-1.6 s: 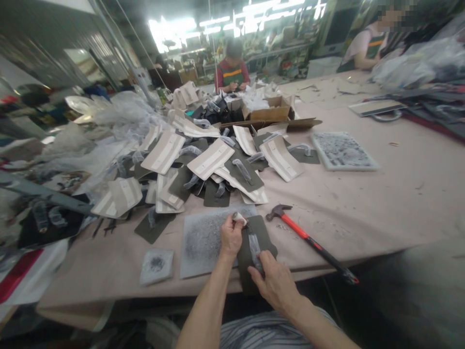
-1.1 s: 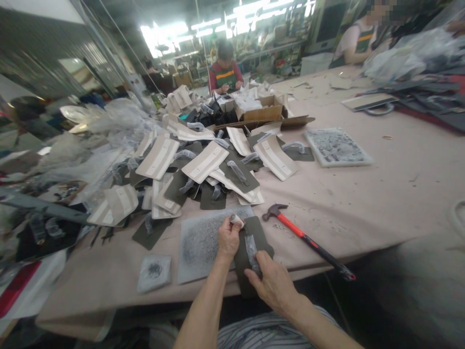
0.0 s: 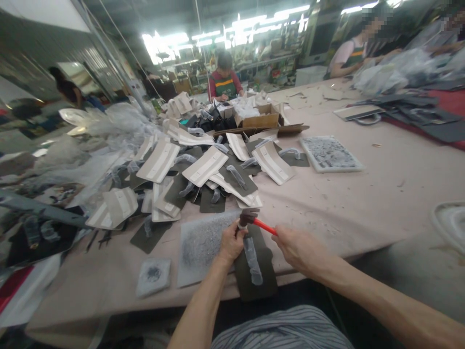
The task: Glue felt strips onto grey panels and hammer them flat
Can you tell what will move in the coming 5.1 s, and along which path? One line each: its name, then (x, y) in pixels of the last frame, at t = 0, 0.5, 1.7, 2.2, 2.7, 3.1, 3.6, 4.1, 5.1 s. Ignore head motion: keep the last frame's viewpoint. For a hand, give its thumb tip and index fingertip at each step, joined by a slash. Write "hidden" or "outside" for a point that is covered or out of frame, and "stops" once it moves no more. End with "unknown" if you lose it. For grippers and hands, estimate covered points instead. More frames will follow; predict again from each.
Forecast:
red and black claw hammer: (285, 236) (291, 237) (301, 238) (301, 238) (301, 238) (301, 238) (301, 238) (297, 240) hidden
grey panel with wrapped handle: (254, 260) (255, 262) (256, 260) (259, 258) (255, 264) (258, 265) (260, 270) (261, 273) hidden
white-handled punch tool: (241, 227) (243, 228) (234, 221) (237, 225) (236, 232) (239, 233) (240, 234) (245, 237) hidden
left hand: (245, 229)/(248, 227) (246, 231)/(250, 227) (240, 221)/(239, 220) (243, 223)/(241, 222) (241, 232)/(241, 230) (242, 233)/(243, 232) (244, 236)/(246, 233) (247, 240)/(251, 237) unknown
right hand: (277, 233)/(281, 239) (278, 239)/(283, 244) (261, 250)/(258, 246) (252, 242)/(258, 231) (248, 254)/(248, 244) (252, 263)/(250, 246) (283, 243)/(285, 233) (287, 234)/(291, 244) unknown

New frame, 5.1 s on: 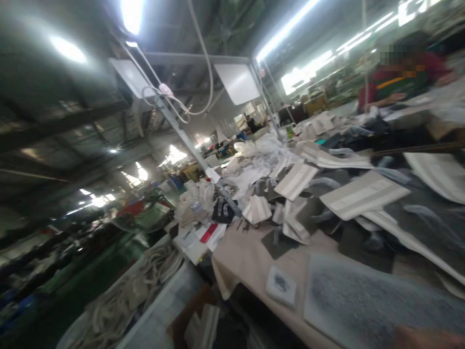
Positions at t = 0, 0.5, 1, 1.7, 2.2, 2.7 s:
grey panel with wrapped handle: hidden hidden outside outside outside (309, 330)
white-handled punch tool: hidden hidden (410, 313) (356, 284) (305, 267) (265, 255)

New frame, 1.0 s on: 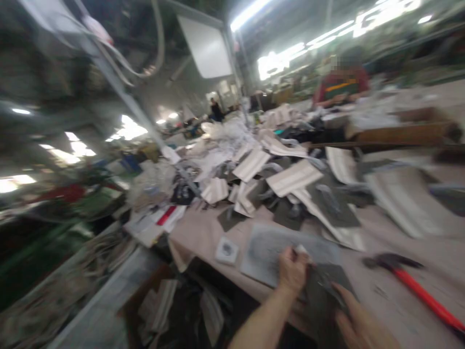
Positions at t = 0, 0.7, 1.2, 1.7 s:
grey panel with wrapped handle: (327, 305) (361, 336) (345, 317) (241, 277)
white-handled punch tool: (301, 253) (278, 241) (246, 234) (216, 228)
left hand: (311, 251)/(309, 259) (284, 242)/(283, 237) (252, 231)/(251, 229) unknown
right hand: (333, 298)/(323, 282) (382, 321)/(358, 316) (349, 313)/(345, 307) (242, 278)/(248, 263)

